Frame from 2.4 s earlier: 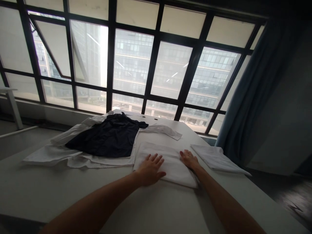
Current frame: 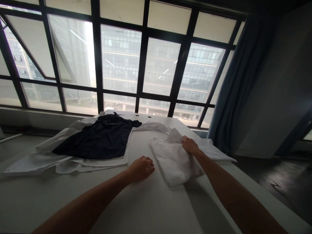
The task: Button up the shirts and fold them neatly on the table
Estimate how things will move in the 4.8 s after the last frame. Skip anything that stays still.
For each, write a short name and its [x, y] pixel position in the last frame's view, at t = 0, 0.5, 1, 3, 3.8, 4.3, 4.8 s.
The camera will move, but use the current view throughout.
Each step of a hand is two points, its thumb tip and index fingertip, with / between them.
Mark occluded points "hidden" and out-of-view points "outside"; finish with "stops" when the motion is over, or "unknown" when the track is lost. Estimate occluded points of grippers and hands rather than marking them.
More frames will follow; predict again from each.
folded white shirt: [175, 158] [195, 137] [208, 150] [213, 153] stops
dark navy short-sleeved shirt: [98, 137] [98, 137] [98, 137] [120, 143] [134, 163] [150, 163] [152, 162]
left hand: [154, 169]/[154, 169] [157, 166]/[158, 165] [156, 166]/[159, 165] [161, 162]/[155, 161] [125, 144]/[123, 140] [127, 146]/[128, 144] [123, 152]/[117, 150]
right hand: [182, 143]/[182, 141] [198, 118]/[198, 119] [197, 142]/[200, 142] [170, 152]/[171, 153] [169, 146]/[167, 146] [171, 143]/[173, 143] [172, 165]/[168, 149]

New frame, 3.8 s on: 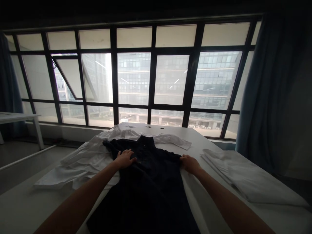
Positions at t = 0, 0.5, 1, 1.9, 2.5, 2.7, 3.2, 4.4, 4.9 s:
dark navy short-sleeved shirt: [145, 182] [164, 184] [165, 183] [165, 167] [163, 173] [163, 177] [165, 186] [162, 184] [162, 185]
left hand: [136, 160]/[135, 155] [138, 162]/[140, 159] [134, 168]/[128, 166] unknown
right hand: [185, 162]/[182, 163] [187, 159]/[189, 159] [190, 188]/[184, 166] [190, 141]/[191, 141] [180, 163]/[180, 157] [183, 166]/[183, 161] [196, 182]/[198, 177] [200, 180]/[201, 177] [207, 186]/[203, 183]

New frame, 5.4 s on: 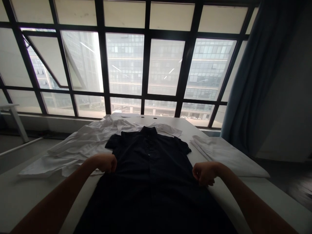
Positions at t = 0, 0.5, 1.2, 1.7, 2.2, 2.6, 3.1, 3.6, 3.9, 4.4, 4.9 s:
dark navy short-sleeved shirt: [151, 176] [150, 170] [150, 164] [151, 163] [150, 164] [151, 164] [151, 169] stops
left hand: [107, 171]/[112, 172] [120, 142]/[118, 141] [143, 141]/[140, 141] [149, 149]/[148, 148] [150, 145]/[148, 146] [151, 144]/[150, 145] [152, 145]/[151, 146] [151, 145]/[151, 146] [151, 145]/[151, 147] [152, 143]/[150, 149] [150, 144]/[151, 148]
right hand: [204, 186]/[200, 182] [184, 149]/[182, 149] [155, 143]/[157, 144] [151, 149]/[154, 149] [151, 144]/[153, 145] [153, 143]/[152, 145] [152, 143]/[152, 142] [152, 143]/[153, 142] [153, 145]/[153, 142] stops

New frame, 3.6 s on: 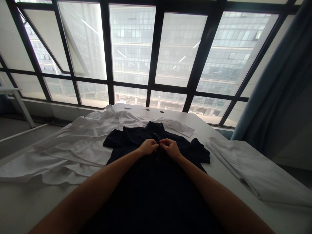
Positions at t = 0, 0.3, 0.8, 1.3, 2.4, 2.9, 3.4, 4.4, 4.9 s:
dark navy short-sleeved shirt: [156, 177] [156, 177] [156, 179] [156, 179] [156, 179] [156, 180] [156, 178] [156, 169] [156, 168]
left hand: [158, 145]/[158, 147] [158, 146]/[157, 149] [160, 144]/[156, 151] [157, 145]/[158, 149] [156, 144]/[157, 146] [158, 144]/[157, 146] [153, 145]/[155, 145] [154, 141]/[153, 141] [156, 135]/[155, 138]
right hand: [160, 144]/[160, 142] [160, 146]/[160, 143] [159, 147]/[159, 144] [158, 147]/[159, 144] [159, 146]/[159, 149] [160, 145]/[161, 149] [159, 143]/[159, 145] [157, 140]/[158, 140] [157, 138]/[158, 137]

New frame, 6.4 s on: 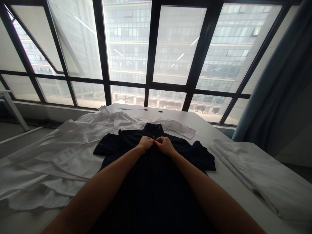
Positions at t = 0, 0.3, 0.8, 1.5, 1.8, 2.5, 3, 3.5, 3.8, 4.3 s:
left hand: [155, 141]/[155, 144] [154, 141]/[155, 143] [153, 141]/[155, 144] [150, 139]/[151, 135] [151, 135]/[153, 125] [147, 136]/[148, 137] [156, 153]/[151, 156] [147, 148]/[146, 148] [148, 143]/[146, 142] [148, 142]/[146, 134]
right hand: [155, 142]/[155, 143] [155, 141]/[156, 142] [155, 141]/[157, 144] [160, 135]/[158, 129] [159, 136]/[156, 135] [167, 140]/[171, 136] [168, 141]/[165, 141] [169, 140]/[167, 137] [169, 142]/[168, 138] [171, 145]/[173, 150]

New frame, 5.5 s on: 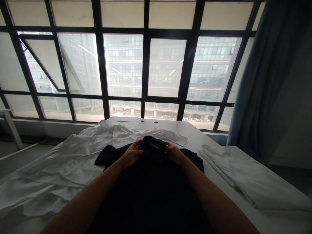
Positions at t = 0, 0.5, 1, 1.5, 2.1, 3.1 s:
left hand: [143, 152]/[142, 141] [141, 153]/[141, 139] [141, 147]/[141, 147] [139, 146]/[139, 149] [147, 152]/[147, 154] [143, 137]/[143, 134]
right hand: [163, 150]/[162, 143] [165, 145]/[164, 148] [157, 148]/[159, 147] [158, 149]/[156, 150] [152, 152]/[151, 153] [156, 138]/[158, 135]

